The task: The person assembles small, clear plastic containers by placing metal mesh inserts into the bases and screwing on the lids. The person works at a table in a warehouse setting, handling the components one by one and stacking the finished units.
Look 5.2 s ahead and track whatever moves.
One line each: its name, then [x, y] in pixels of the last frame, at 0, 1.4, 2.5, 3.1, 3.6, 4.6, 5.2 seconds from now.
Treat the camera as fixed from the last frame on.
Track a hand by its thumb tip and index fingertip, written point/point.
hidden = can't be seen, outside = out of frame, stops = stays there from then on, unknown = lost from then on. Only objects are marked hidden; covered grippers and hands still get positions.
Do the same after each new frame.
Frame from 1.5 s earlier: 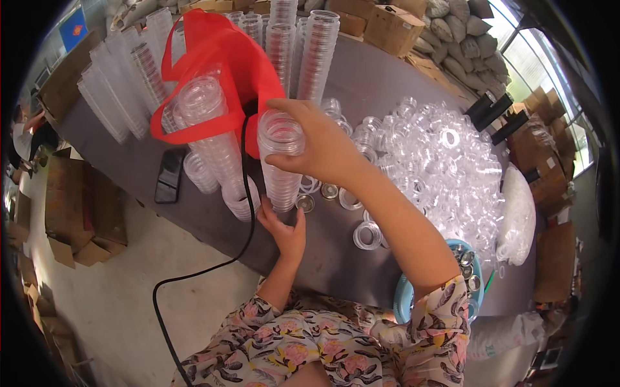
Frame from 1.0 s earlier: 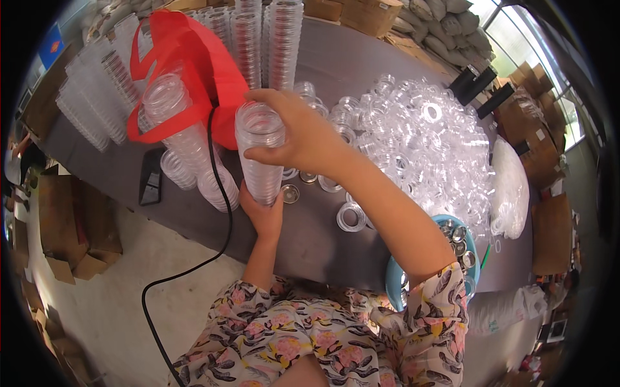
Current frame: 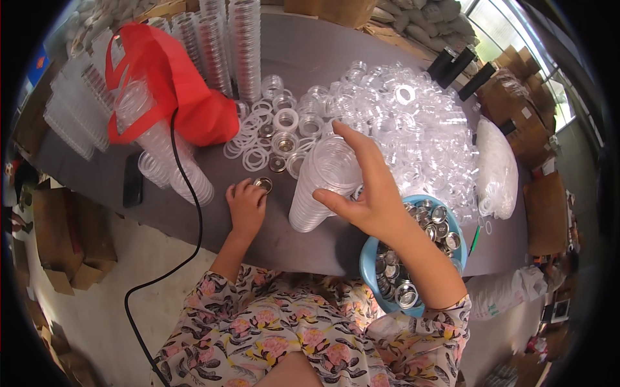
stack of clear plastic bases: [323, 182] [329, 194] [329, 194] [329, 194] [319, 202] [322, 194] [322, 194]
metal mesh insert: [263, 186] [322, 157] [264, 214] hidden hidden hidden hidden
clear plastic base: [338, 163] [331, 160] [265, 214] stops
metal mesh insert: hidden hidden [421, 229] [337, 178] [331, 169] [264, 211] [264, 211]
clear plastic base: hidden hidden [316, 176] [333, 175] [330, 164] [264, 211] [264, 211]
left hand: [261, 198]/[262, 190] [310, 190]/[326, 177] [275, 227]/[265, 201] [332, 204]/[338, 168] [307, 178]/[315, 169] [264, 180]/[257, 159] [341, 225]/[355, 186]
right hand: [317, 195]/[338, 126] [398, 216]/[412, 198] [418, 228]/[418, 225] [359, 196]/[354, 183] [312, 214]/[326, 151] [394, 252]/[395, 241] [399, 214]/[401, 207]

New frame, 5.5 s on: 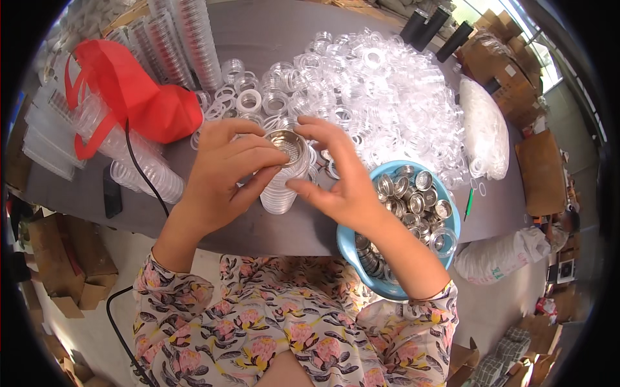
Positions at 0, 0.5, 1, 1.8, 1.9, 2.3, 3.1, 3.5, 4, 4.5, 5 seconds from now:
stack of clear plastic bases: [282, 179] [282, 179] [278, 174] [282, 175] [282, 175] [282, 175] [280, 174] [278, 174] [278, 173] [281, 162] [288, 167]
metal mesh insert: [283, 147] [282, 157] [218, 139] [203, 188] stops
clear plastic base: [286, 153] [282, 156] [219, 139] [204, 188] stops
clear plastic ring piece: hidden hidden hidden hidden hidden [212, 191] [229, 154] [232, 131] stops
metal mesh insert: [244, 147] [244, 147] [244, 147] [244, 147] [244, 147] [244, 147] [244, 147] [236, 147] [226, 148] hidden hidden
left hand: [271, 172]/[279, 157] [276, 180]/[280, 172] [190, 143]/[204, 123] [213, 198]/[209, 189] [219, 203]/[216, 193] [205, 203]/[206, 190] [239, 167]/[235, 156] [237, 146]/[233, 132] [237, 156]/[232, 149] [301, 195]/[319, 162] [312, 201]/[325, 184]
right hand: [292, 184]/[298, 136] [267, 197]/[293, 118] [263, 199]/[281, 135] [270, 200]/[287, 135] [271, 202]/[288, 135] [272, 202]/[290, 135] [270, 200]/[286, 135] [269, 200]/[285, 134] [269, 200]/[285, 133] [306, 214]/[317, 154] [362, 224]/[368, 212]

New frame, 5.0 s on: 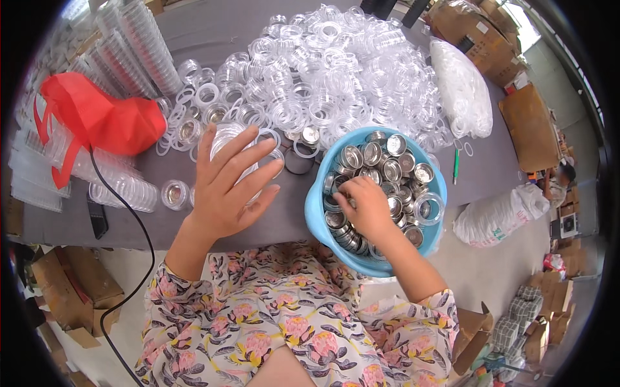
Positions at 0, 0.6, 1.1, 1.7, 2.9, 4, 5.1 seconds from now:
stack of clear plastic bases: [235, 155] [235, 155] [239, 172] [240, 170] [239, 168] [240, 176] [240, 176]
metal mesh insert: hidden [225, 141] [229, 149] [230, 156] [203, 196] hidden hidden
clear plastic base: hidden [213, 148] [225, 152] [227, 155] [200, 195] hidden hidden
left hand: [268, 185]/[274, 165] [213, 163]/[215, 148] [225, 185]/[227, 166] [220, 185]/[227, 171] [210, 206]/[206, 195] [226, 176]/[228, 161] [220, 175]/[222, 160]
right hand: [337, 201]/[342, 187] [234, 159]/[227, 122] [228, 193]/[228, 124] [228, 195]/[232, 122] [234, 197]/[244, 121] [356, 188]/[356, 166] [287, 143]/[283, 137]

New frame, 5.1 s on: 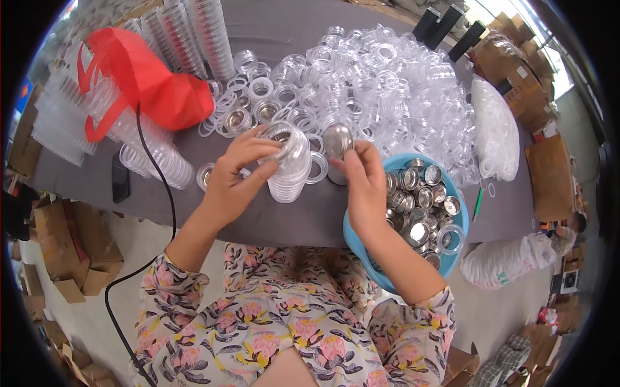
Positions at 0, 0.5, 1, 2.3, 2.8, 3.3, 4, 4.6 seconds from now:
metal mesh insert: [279, 141] [224, 156] [240, 183] hidden hidden hidden hidden hidden
clear plastic base: [281, 142] [224, 156] [241, 183] [243, 188] hidden hidden hidden hidden
metal mesh insert: [338, 141] [287, 151] [292, 151] [237, 156] [239, 182] stops
clear plastic base: hidden [286, 157] [286, 157] [236, 155] [240, 182] stops
left hand: [275, 168]/[279, 154] [203, 160]/[214, 149] [244, 199]/[246, 188] [207, 156]/[226, 141] [211, 182]/[209, 174] [240, 190]/[238, 174] [365, 224]/[369, 221] [347, 225]/[352, 218]
right hand: [345, 152]/[341, 146] [295, 167]/[295, 158] [299, 169]/[295, 162] [281, 193]/[291, 142] [280, 194]/[293, 143] [285, 196]/[310, 134] [397, 216]/[396, 192] [399, 209]/[401, 205]

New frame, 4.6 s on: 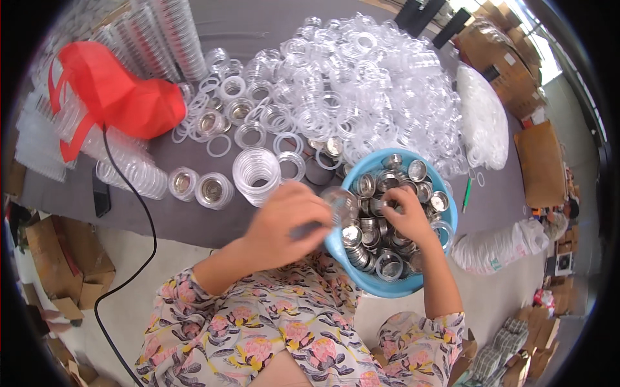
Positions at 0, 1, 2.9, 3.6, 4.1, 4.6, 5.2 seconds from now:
metal mesh insert: [338, 207] [264, 171] [217, 190] hidden hidden hidden hidden
clear plastic base: [256, 170] [264, 173] [218, 191] [214, 194] hidden hidden hidden
metal mesh insert: hidden [388, 202] [257, 172] [231, 165] [212, 184] stops
clear plastic base: hidden hidden [259, 172] [234, 164] [214, 184] stops
left hand: [324, 231]/[329, 225] [262, 200]/[266, 187] [225, 208]/[217, 175] [221, 175]/[217, 165] [218, 202]/[216, 190] [344, 226]/[345, 216] [280, 198]/[288, 187]
right hand: [383, 206]/[385, 201] [390, 199]/[397, 200] [274, 195]/[261, 182] [257, 201]/[265, 147] [338, 188]/[341, 170] [377, 229]/[378, 224] [366, 248]/[368, 235]

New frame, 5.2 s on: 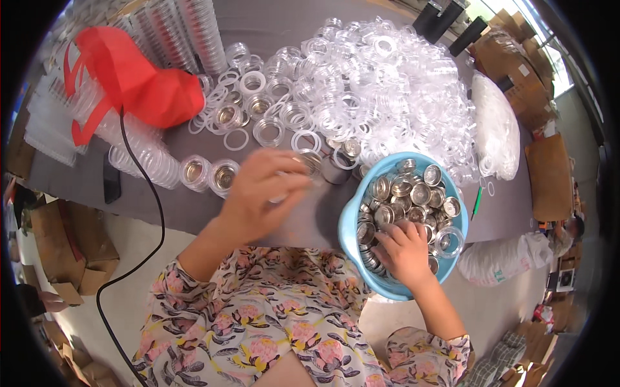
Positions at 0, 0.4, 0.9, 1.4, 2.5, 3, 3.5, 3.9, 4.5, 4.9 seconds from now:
metal mesh insert: [307, 163] [272, 172] [271, 166] [245, 152] [225, 171] [221, 174] [221, 174] [221, 174] [221, 174] hidden
clear plastic base: [274, 173] [274, 174] [273, 169] [243, 152] [226, 172] [223, 175] [223, 175] [223, 175] [223, 175] hidden
metal mesh insert: hidden hidden hidden [313, 184] [277, 177] [274, 176] [274, 176] [274, 176] [265, 155] [223, 171]
clear plastic base: hidden hidden hidden [274, 176] [274, 176] [274, 176] [274, 176] [274, 176] [264, 156] [223, 171]
metal mesh insert: hidden hidden hidden hidden hidden hidden [309, 191] [203, 183] [209, 190] [205, 190]
left hand: [298, 194]/[307, 183] [273, 196]/[272, 185] [272, 188]/[276, 179] [216, 152]/[224, 144] [251, 205]/[253, 187] [363, 201]/[372, 193] [295, 199]/[298, 193] [188, 191]/[189, 184] [206, 201]/[203, 198] [204, 205]/[201, 200]
right hand: [378, 250]/[381, 237] [385, 262]/[383, 243] [394, 253]/[393, 244] [317, 197]/[317, 187] [290, 192]/[283, 172] [381, 223]/[387, 201] [386, 230]/[386, 225] [357, 183]/[363, 184] [264, 176]/[270, 171] [236, 183]/[233, 171]

